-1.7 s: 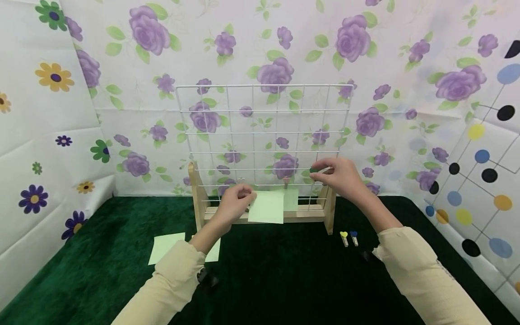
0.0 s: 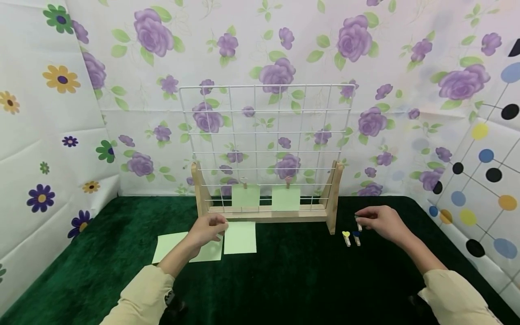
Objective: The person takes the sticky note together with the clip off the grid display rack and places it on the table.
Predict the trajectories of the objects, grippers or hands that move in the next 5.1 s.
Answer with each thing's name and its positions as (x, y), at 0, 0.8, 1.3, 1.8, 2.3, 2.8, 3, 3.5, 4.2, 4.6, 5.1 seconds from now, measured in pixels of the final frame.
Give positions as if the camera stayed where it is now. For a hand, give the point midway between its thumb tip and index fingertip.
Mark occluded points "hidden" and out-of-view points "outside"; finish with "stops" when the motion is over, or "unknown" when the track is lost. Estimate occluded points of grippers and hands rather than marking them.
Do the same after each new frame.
green heart wooden clip: (358, 223) (369, 239) stops
left hand: (225, 223) (227, 229) (227, 231) (225, 230) (223, 230) (222, 231) (222, 231) (222, 227) (225, 208) (230, 197) (231, 192)
right hand: (350, 216) (360, 232) (358, 231) (357, 231) (359, 230) (358, 231) (358, 230) (360, 225) (339, 213) (308, 209) (275, 195)

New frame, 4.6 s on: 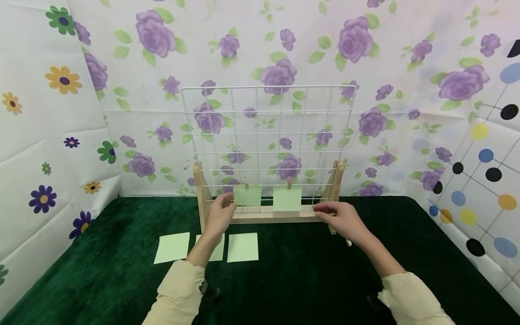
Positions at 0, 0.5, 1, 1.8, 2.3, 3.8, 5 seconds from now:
white heart wooden clip: (247, 184) (247, 184) (247, 184) (245, 181) (246, 181) (244, 184) (260, 193)
right hand: (310, 209) (277, 195) (255, 180) (240, 177) (239, 179) (241, 181) (255, 189)

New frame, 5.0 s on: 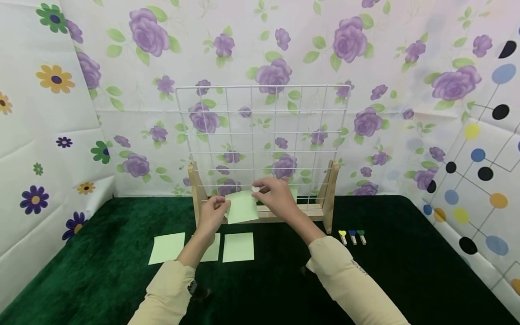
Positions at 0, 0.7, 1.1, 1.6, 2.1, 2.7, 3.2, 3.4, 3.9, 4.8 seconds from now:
light green sticky note: (241, 207) (240, 227) (248, 234) (262, 239) (268, 243) (271, 242) (274, 242) (273, 242) stops
white heart wooden clip: (256, 192) (277, 209) (297, 213) (322, 218) (347, 223) (368, 230) (372, 233) (373, 233) (369, 235) (370, 236)
left hand: (227, 200) (228, 211) (233, 219) (244, 225) (250, 227) (255, 228) (258, 227) (259, 227) (257, 229) (256, 230)
right hand: (250, 189) (271, 206) (290, 209) (314, 212) (338, 216) (359, 223) (364, 226) (363, 227) stops

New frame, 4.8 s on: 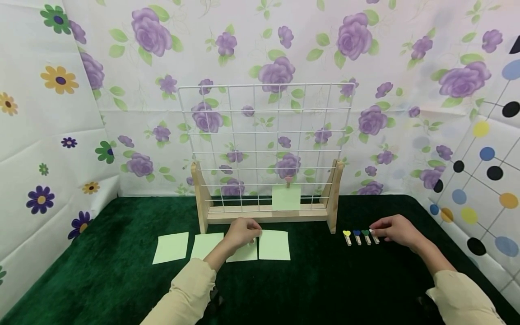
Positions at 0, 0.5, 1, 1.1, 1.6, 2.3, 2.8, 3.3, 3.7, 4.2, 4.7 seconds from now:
left hand: (259, 230) (256, 229) (256, 216) (256, 212) (262, 202) (266, 194) (270, 190) stops
right hand: (366, 230) (366, 224) (361, 211) (358, 210) (334, 205) (298, 184) (290, 178) (285, 176) (283, 178) stops

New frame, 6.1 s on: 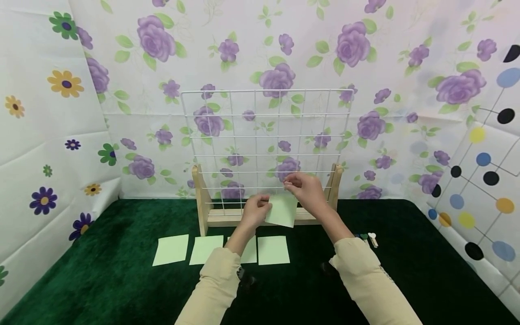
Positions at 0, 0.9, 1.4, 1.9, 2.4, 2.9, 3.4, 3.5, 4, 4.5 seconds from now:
light green sticky note: (281, 210) (278, 218) (281, 229) (284, 239) (287, 242) (295, 239) (300, 243) (302, 245) (306, 247) (308, 248)
pink heart wooden clip: (288, 187) (306, 199) (317, 213) (337, 223) (357, 223) (371, 225) (381, 231) (381, 234) (381, 238) (382, 239)
left hand: (268, 201) (262, 208) (264, 214) (267, 225) (272, 226) (276, 226) (282, 229) (283, 230) (288, 233) (288, 233)
right hand: (281, 183) (299, 193) (310, 208) (330, 217) (348, 215) (362, 218) (372, 225) (373, 228) (372, 232) (372, 233)

